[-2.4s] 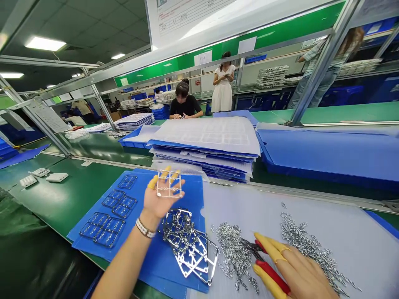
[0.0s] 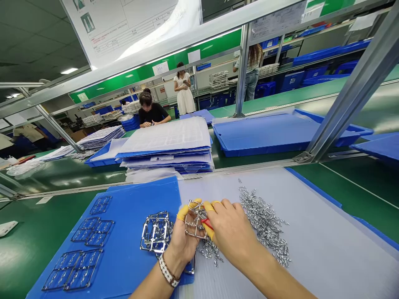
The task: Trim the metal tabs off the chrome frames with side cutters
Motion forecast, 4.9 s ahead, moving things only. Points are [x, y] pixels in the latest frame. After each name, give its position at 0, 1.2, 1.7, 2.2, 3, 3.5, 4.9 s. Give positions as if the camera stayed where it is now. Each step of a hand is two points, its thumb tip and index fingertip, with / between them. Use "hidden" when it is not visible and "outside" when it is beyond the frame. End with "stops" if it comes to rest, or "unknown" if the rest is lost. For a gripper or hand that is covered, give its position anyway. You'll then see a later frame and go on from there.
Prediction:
red-handled side cutters: [207, 223] [218, 229] [220, 242] [215, 242] [224, 214] [204, 231] [210, 220]
chrome frame: [196, 220] [201, 223] [199, 222] [198, 222] [200, 209] [190, 219] [197, 223]
left hand: [191, 204]/[199, 200] [192, 207]/[205, 205] [188, 205]/[201, 202] [190, 206]/[201, 202] [202, 224]/[189, 195] [174, 202]/[192, 195] [185, 206]/[198, 200]
right hand: [208, 217]/[206, 208] [227, 223]/[221, 218] [222, 237]/[219, 222] [220, 238]/[217, 230] [212, 215]/[210, 209] [201, 234]/[197, 220] [212, 220]/[213, 214]

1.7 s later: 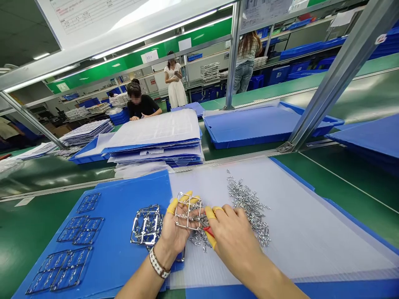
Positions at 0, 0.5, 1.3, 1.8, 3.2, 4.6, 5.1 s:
red-handled side cutters: [208, 230] [204, 230] [212, 204] [193, 221] [199, 210] [204, 220] [199, 230]
chrome frame: [188, 213] [188, 213] [190, 200] [182, 211] [187, 214] [185, 215] [183, 213]
left hand: [178, 198]/[191, 194] [180, 198]/[190, 194] [191, 214]/[178, 188] [164, 195]/[182, 187] [175, 198]/[188, 192] [170, 197]/[188, 193] [168, 197]/[185, 192]
right hand: [211, 225]/[208, 211] [209, 226]/[206, 219] [201, 206]/[199, 199] [191, 223]/[186, 211] [201, 210]/[202, 205] [211, 218]/[209, 215] [201, 228]/[201, 221]

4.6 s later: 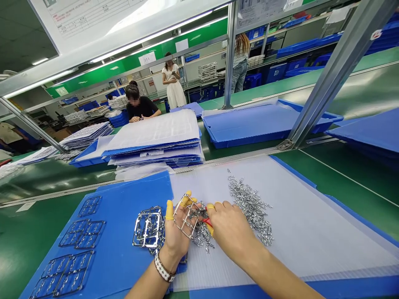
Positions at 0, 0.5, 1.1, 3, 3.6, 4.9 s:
red-handled side cutters: [206, 220] [201, 231] [204, 229] [207, 228] [194, 226] [197, 217]
chrome frame: [186, 216] [185, 214] [186, 214] [147, 228] stops
chrome frame: [75, 273] [75, 273] [75, 273] [98, 244] [182, 210] [187, 217]
left hand: [171, 198]/[189, 194] [169, 199]/[186, 193] [169, 200]/[186, 193] [77, 240]/[106, 214] [170, 193]/[186, 185] [178, 197]/[193, 192]
right hand: [213, 218]/[211, 215] [203, 228]/[203, 222] [212, 227]/[208, 224] [205, 231]/[198, 213] [196, 225]/[188, 207] [199, 210]/[196, 205]

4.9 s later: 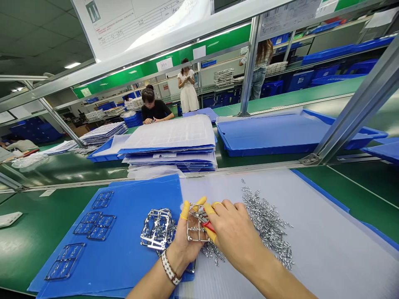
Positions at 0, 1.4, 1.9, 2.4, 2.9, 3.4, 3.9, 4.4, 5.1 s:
red-handled side cutters: [209, 225] [219, 229] [219, 242] [224, 233] [214, 219] [209, 227] [205, 227] stops
chrome frame: [198, 223] [200, 225] [199, 223] [199, 222] [206, 224] [204, 206] [191, 213] [195, 215] [195, 215]
left hand: [189, 201]/[205, 199] [190, 202]/[211, 205] [189, 201]/[210, 203] [187, 203]/[204, 200] [217, 232]/[208, 202] [203, 230]/[205, 201] [179, 199]/[191, 193] [183, 202]/[196, 195] [183, 203]/[196, 196]
right hand: [211, 219]/[209, 213] [228, 224]/[222, 218] [223, 236]/[219, 228] [222, 234]/[220, 223] [208, 225]/[206, 217] [212, 226]/[202, 217] [201, 228]/[199, 215] [201, 226]/[203, 217] [204, 225]/[203, 218]

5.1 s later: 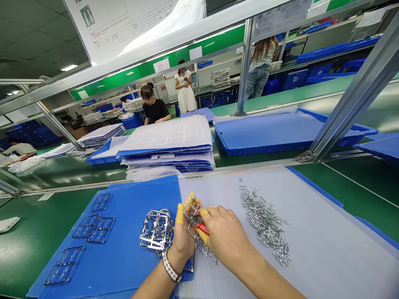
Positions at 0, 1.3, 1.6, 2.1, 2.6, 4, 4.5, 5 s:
red-handled side cutters: [201, 224] [215, 218] [218, 227] [216, 227] [213, 228] [237, 239] [232, 237] [226, 236]
chrome frame: [193, 215] [197, 220] [196, 220] [195, 220] [192, 218] [174, 228] [157, 228] [157, 228]
chrome frame: [101, 230] [101, 230] [101, 230] [101, 230] [101, 230] [101, 230] [101, 230] [111, 236]
left hand: [181, 203]/[194, 196] [184, 204]/[199, 199] [181, 203]/[199, 199] [184, 205]/[196, 199] [179, 204]/[194, 199] [185, 231]/[182, 203] [120, 235]/[124, 207] [113, 246]/[119, 218]
right hand: [203, 224]/[202, 218] [216, 218]/[217, 210] [218, 226]/[220, 219] [216, 225]/[218, 219] [217, 226]/[217, 220] [233, 236]/[228, 217] unknown

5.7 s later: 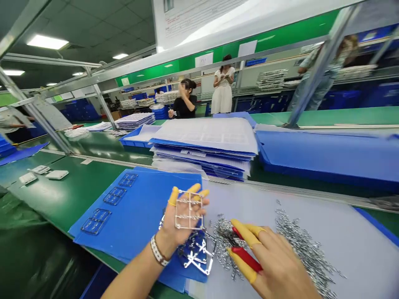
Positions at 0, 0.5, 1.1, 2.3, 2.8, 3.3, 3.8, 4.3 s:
red-handled side cutters: [241, 248] [237, 248] [232, 247] [247, 246] [254, 249] [249, 245] [248, 263] [247, 262]
chrome frame: [189, 210] [226, 227] [225, 227] [232, 239] [230, 237] [230, 238] [227, 233] [228, 233]
left hand: [177, 187]/[200, 186] [218, 200]/[242, 207] [218, 201]/[237, 207] [228, 212]/[243, 224] [223, 209]/[244, 219] [223, 210]/[244, 221] [217, 204]/[242, 216] [218, 204]/[242, 216]
right hand: [238, 247]/[233, 222] [238, 248]/[235, 230] [243, 247]/[236, 237] [254, 245]/[251, 231] [255, 245]/[254, 234] [263, 247]/[257, 242] [251, 259]/[247, 234] [251, 258]/[247, 235]

